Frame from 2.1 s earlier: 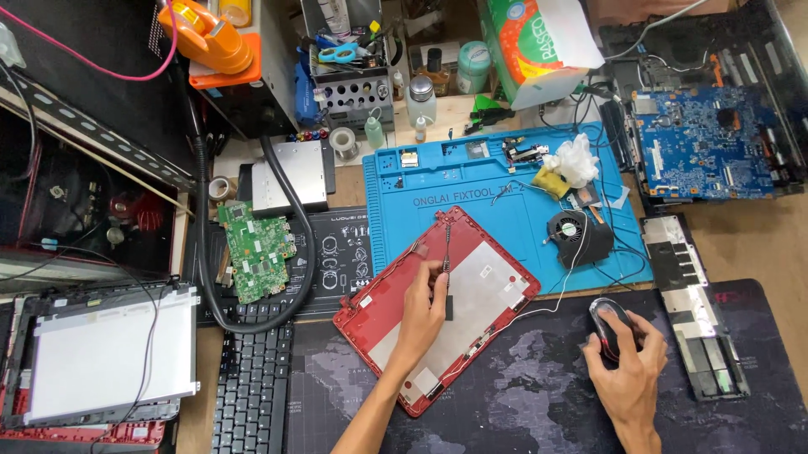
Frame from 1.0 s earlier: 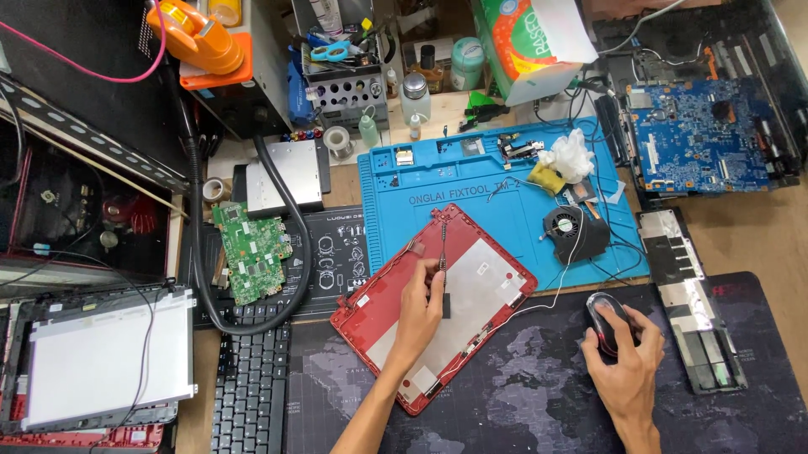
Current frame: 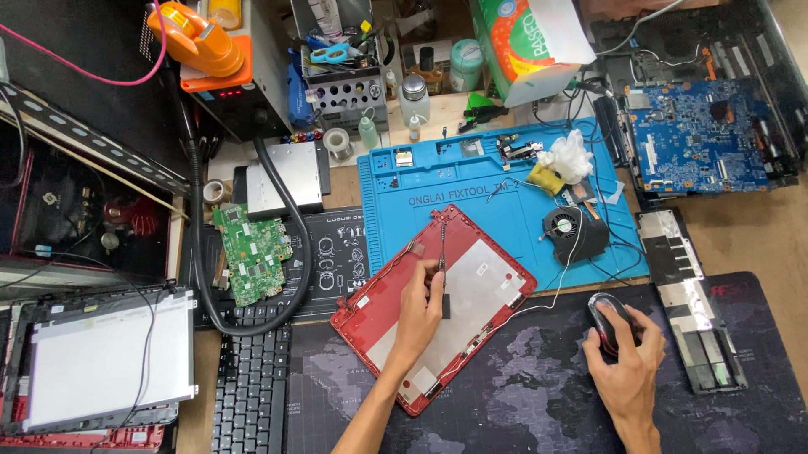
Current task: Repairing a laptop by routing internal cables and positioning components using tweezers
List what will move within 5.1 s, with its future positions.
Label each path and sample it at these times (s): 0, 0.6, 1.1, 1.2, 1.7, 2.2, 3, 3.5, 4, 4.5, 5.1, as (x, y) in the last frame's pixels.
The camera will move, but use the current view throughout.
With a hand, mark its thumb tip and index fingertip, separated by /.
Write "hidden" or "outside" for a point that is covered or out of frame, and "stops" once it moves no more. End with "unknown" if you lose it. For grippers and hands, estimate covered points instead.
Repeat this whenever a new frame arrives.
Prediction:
thin metal hinge bracket: (443, 247) (443, 248) (443, 248) (443, 249) (434, 247) (402, 259) (377, 259) stops
left hand: (441, 274)/(444, 272) (440, 274)/(443, 272) (441, 275)/(444, 273) (441, 274)/(444, 271) (435, 271)/(440, 273) (413, 287)/(412, 281) (390, 288)/(389, 282) stops
right hand: (592, 337)/(600, 308) (593, 340)/(600, 311) (595, 341)/(601, 312) (596, 339)/(603, 311) (594, 339)/(606, 307) (588, 331)/(615, 302) (585, 338)/(598, 310) (584, 338)/(596, 310) (584, 338)/(596, 310) (585, 335)/(597, 307) (586, 334)/(608, 308)

